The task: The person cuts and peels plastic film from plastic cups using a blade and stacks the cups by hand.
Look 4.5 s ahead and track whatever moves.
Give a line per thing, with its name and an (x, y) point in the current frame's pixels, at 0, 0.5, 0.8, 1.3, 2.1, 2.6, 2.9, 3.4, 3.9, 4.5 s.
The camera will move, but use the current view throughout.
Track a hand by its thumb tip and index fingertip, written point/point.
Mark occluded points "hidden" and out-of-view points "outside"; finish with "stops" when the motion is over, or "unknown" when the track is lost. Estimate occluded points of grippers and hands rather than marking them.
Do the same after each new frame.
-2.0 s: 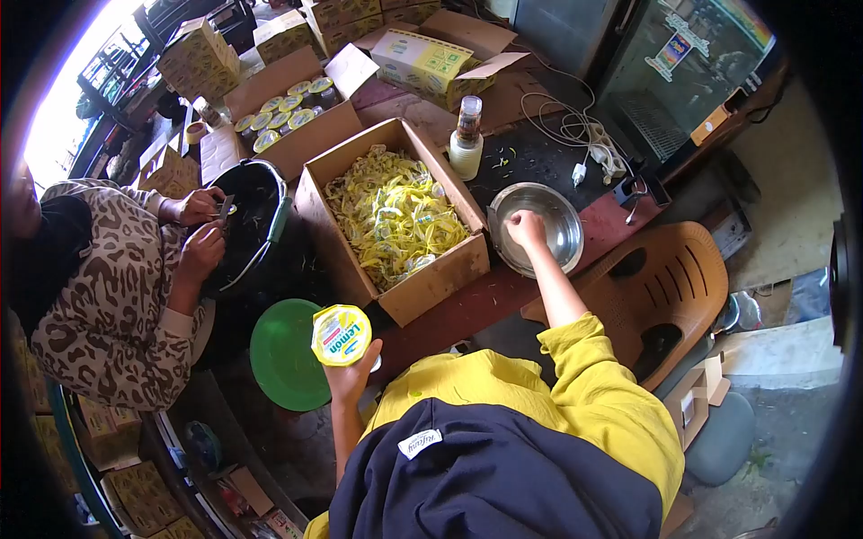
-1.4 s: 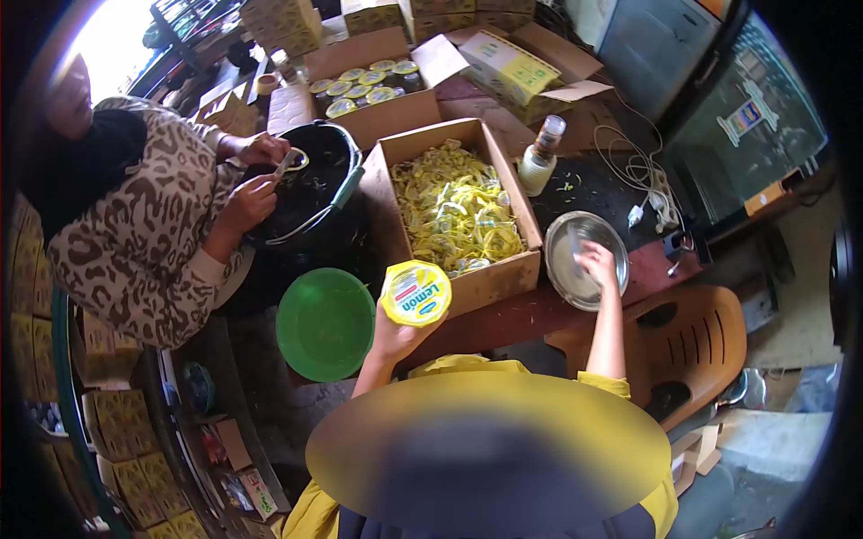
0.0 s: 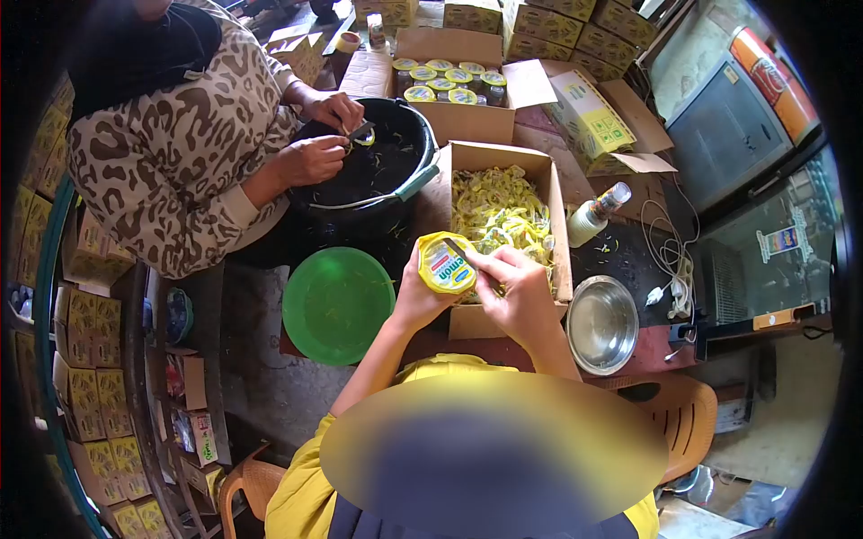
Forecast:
clear plastic cup with yellow rim: (446, 265) (450, 264) (454, 268) (449, 263) (466, 283) (468, 288) (468, 292) (468, 297) (461, 293) (390, 259)
small metal blade: (458, 252) (455, 255) (458, 260) (473, 282) (463, 284) (466, 289) (468, 293) (467, 301) (499, 286) (561, 301)
yellow lemon-print lid film: (446, 263) (450, 262) (454, 265) (449, 260) (466, 282) (468, 287) (468, 291) (468, 296) (461, 292) (389, 253)
left hand: (475, 283)/(450, 244) (475, 284)/(452, 245) (478, 285)/(455, 249) (471, 283)/(447, 245) (478, 316)/(472, 257) (481, 323)/(475, 262) (482, 326)/(476, 266) (482, 332)/(476, 271) (478, 327)/(469, 269) (418, 276)/(390, 234)
right hand: (481, 278)/(471, 252) (474, 284)/(465, 260) (478, 288)/(469, 267) (500, 310)/(490, 292) (510, 292)/(481, 286) (512, 299)/(484, 292) (511, 302)/(486, 296) (508, 305)/(487, 301) (546, 289)/(522, 284) (579, 313)/(577, 291)

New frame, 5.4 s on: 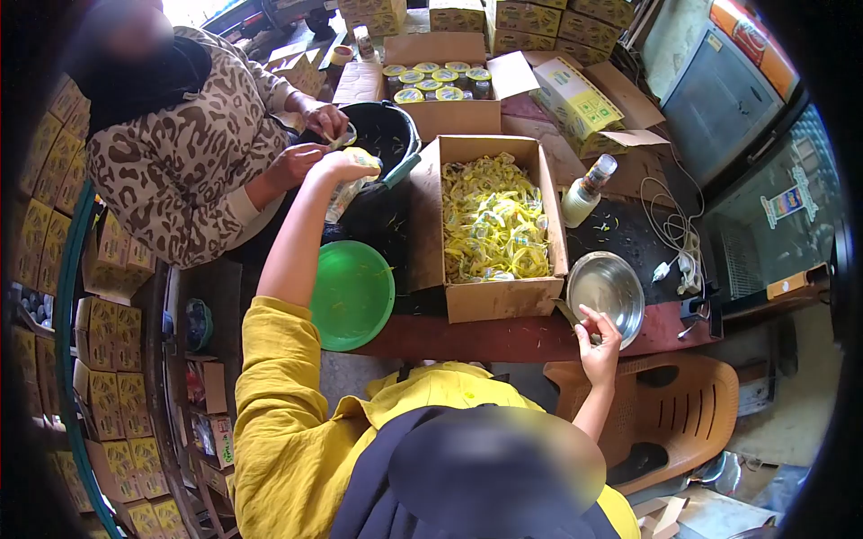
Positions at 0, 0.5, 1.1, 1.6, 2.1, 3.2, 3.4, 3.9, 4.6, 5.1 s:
clear plastic cup with yellow rim: (349, 181) (359, 177) (361, 174) (365, 164) (357, 170) (358, 165) (354, 173) (354, 156) (334, 176) (329, 157)
small metal blade: (568, 314) (579, 337) (587, 347) (591, 351) (601, 361) (621, 361) (607, 368) (609, 341) (619, 335) (626, 326)
yellow lemon-print lid film: (361, 160) (371, 166) (374, 163) (376, 160) (369, 163) (367, 163) (363, 169) (359, 154) (345, 173) (338, 153)
left hand: (381, 175)/(364, 168) (381, 188)/(367, 178) (376, 185)/(358, 167) (368, 179)/(351, 161) (369, 175)/(344, 173) (364, 171)/(348, 151) (367, 178)/(350, 164) (363, 163)/(341, 132) (344, 176)/(316, 171) (343, 160)/(315, 144)
right hand: (582, 328)/(582, 308) (591, 353)/(594, 336) (596, 363)/(602, 346) (601, 369)/(608, 352) (608, 380)/(616, 362) (612, 376)/(625, 367) (599, 384)/(611, 376) (604, 356)/(615, 348) (616, 341)/(628, 335) (616, 339)/(626, 333)

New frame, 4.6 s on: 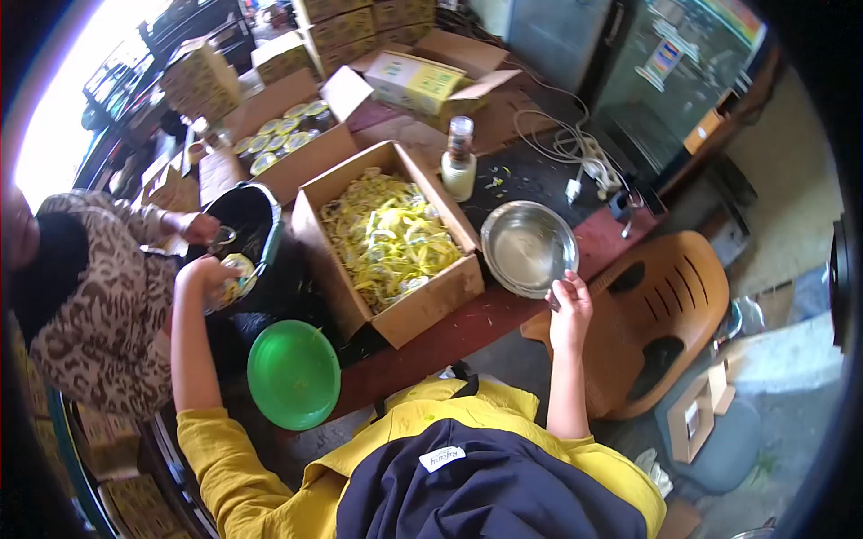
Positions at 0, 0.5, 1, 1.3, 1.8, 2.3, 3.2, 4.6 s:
clear plastic cup with yellow rim: (232, 279) (219, 265) (220, 255) (302, 249) (412, 257) (424, 260) (418, 274) (367, 331)
small metal blade: (556, 276) (560, 263) (539, 245) (506, 253) (461, 260) (439, 245) (435, 260) (381, 293)
yellow lemon-print lid film: (239, 271) (225, 256) (224, 242) (299, 224) (417, 248) (432, 256) (425, 264) (374, 299)
left hand: (239, 275)/(216, 282) (230, 261)/(203, 259) (229, 250)/(211, 248) (299, 246)/(290, 230) (432, 280)/(405, 244) (429, 290)/(405, 238) (432, 299)/(416, 260) (364, 356)/(386, 309)
right hand: (556, 284)/(565, 271) (557, 280)/(564, 269) (535, 260)/(543, 249) (502, 266)/(509, 256) (483, 252)/(484, 237) (471, 253)/(460, 238) (465, 263)/(460, 229) (400, 286)/(384, 258)

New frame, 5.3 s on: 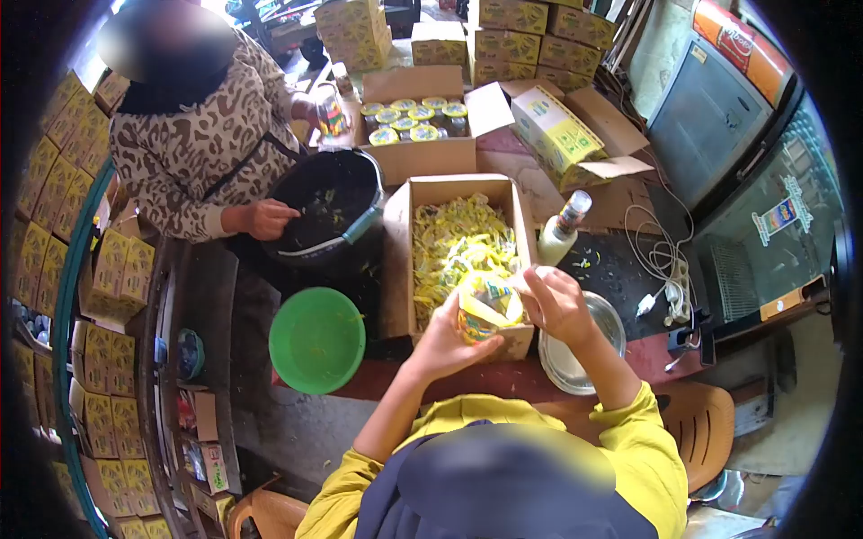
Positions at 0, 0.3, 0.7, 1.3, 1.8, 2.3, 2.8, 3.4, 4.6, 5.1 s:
clear plastic cup with yellow rim: (485, 309) (488, 313) (484, 316) (497, 315) (496, 317) (495, 299) (495, 310) (493, 321) (494, 324) (497, 331)
small metal blade: (518, 283) (529, 280) (525, 286) (530, 277) (529, 272) (533, 262) (533, 271) (515, 278) (503, 295) (498, 306)
yellow lemon-print lid film: (491, 298) (496, 300) (492, 303) (506, 292) (509, 292) (504, 280) (506, 292) (506, 300) (509, 304) (519, 315)
left hand: (500, 339)/(486, 284) (505, 342)/(493, 290) (500, 348)/(492, 303) (505, 354)/(515, 301) (498, 356)/(517, 318) (503, 327)/(498, 271) (504, 343)/(513, 304) (472, 354)/(516, 340) (468, 348)/(514, 347) (456, 347)/(502, 358)
right hand: (527, 291)/(521, 264) (536, 294)/(534, 265) (530, 296)/(531, 266) (537, 284)/(540, 261) (533, 278)/(538, 251) (541, 278)/(536, 246) (534, 291)/(533, 261) (520, 290)/(520, 271) (513, 306)/(507, 288) (515, 306)/(511, 295)

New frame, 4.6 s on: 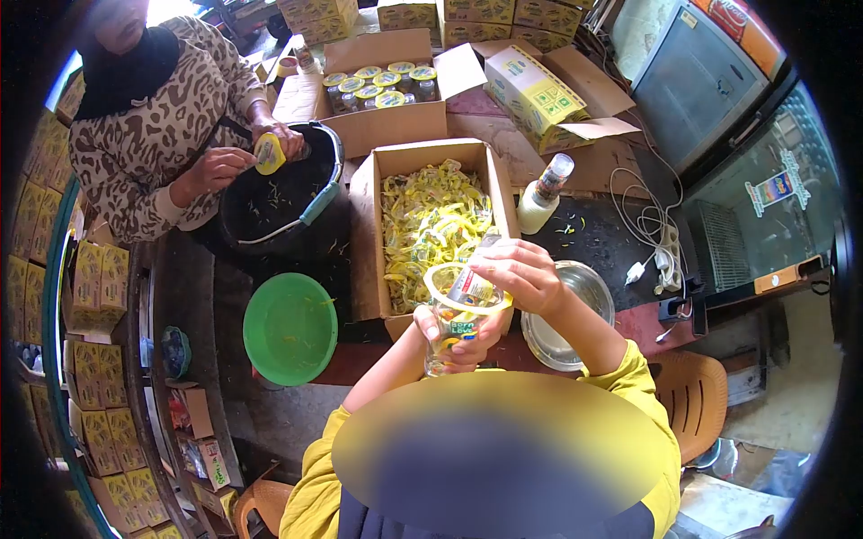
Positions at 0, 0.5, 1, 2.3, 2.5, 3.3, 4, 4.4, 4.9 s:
clear plastic cup with yellow rim: (461, 310) (465, 317) (450, 326) (435, 280) (427, 258) (430, 260) (433, 255) (438, 258) (446, 271)
small metal blade: (472, 274) (466, 288) (506, 145) (501, 245) (506, 232) (480, 239) stops
yellow lemon-print lid film: (479, 284) (490, 298) (496, 194) hidden hidden hidden hidden hidden hidden
left hand: (431, 339)/(486, 335) (419, 338)/(473, 349) (412, 368)/(471, 354) (449, 325)/(449, 259) (445, 298)/(415, 228) (456, 292)/(421, 231) (463, 287)/(421, 227) (459, 288)/(422, 230) (464, 305)/(439, 243)
right hand: (485, 285)/(476, 266) (487, 286)/(481, 274) (521, 146)/(512, 135) (507, 264)/(508, 251) (507, 254)/(511, 242) (483, 259)/(488, 248) stops

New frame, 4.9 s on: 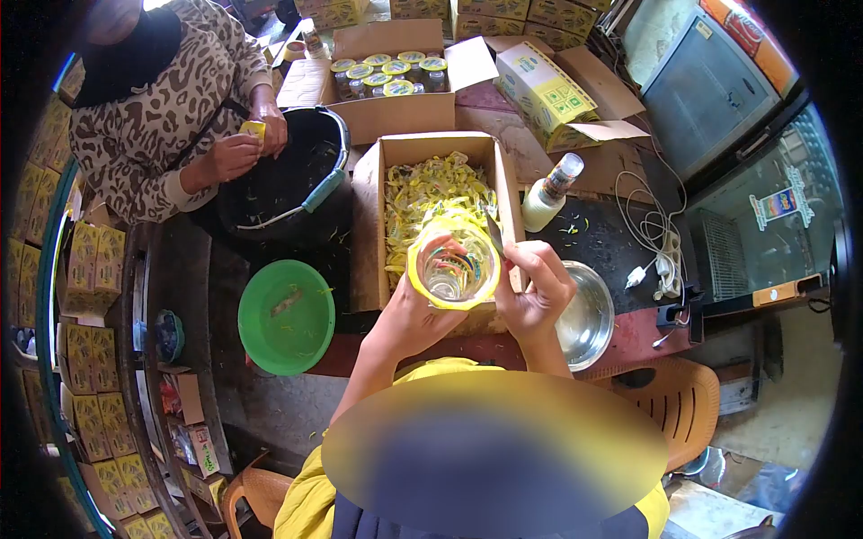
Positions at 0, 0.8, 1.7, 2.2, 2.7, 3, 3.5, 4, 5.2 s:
clear plastic cup with yellow rim: (452, 267) (450, 290) (444, 277) (455, 286) (453, 272) (450, 263) (457, 268) (463, 277) (456, 265)
small metal blade: (495, 234) (485, 251) (496, 266) (500, 256) (499, 255) (499, 254) (503, 253) (507, 257) (497, 260)
left hand: (469, 302)/(446, 238) (462, 332)/(462, 261) (476, 309)/(453, 245) (478, 322)/(464, 255) (473, 312)/(442, 239) (475, 298)/(442, 233) (481, 298)/(448, 240) (481, 311)/(455, 247) (469, 297)/(445, 240)
right hand: (496, 259)/(500, 242) (493, 275)/(495, 257) (494, 284)/(500, 274) (497, 284)/(503, 266) (496, 279)/(508, 259) (497, 274)/(524, 251) (496, 272)/(537, 246) (505, 269)/(552, 232) (499, 272)/(556, 246)

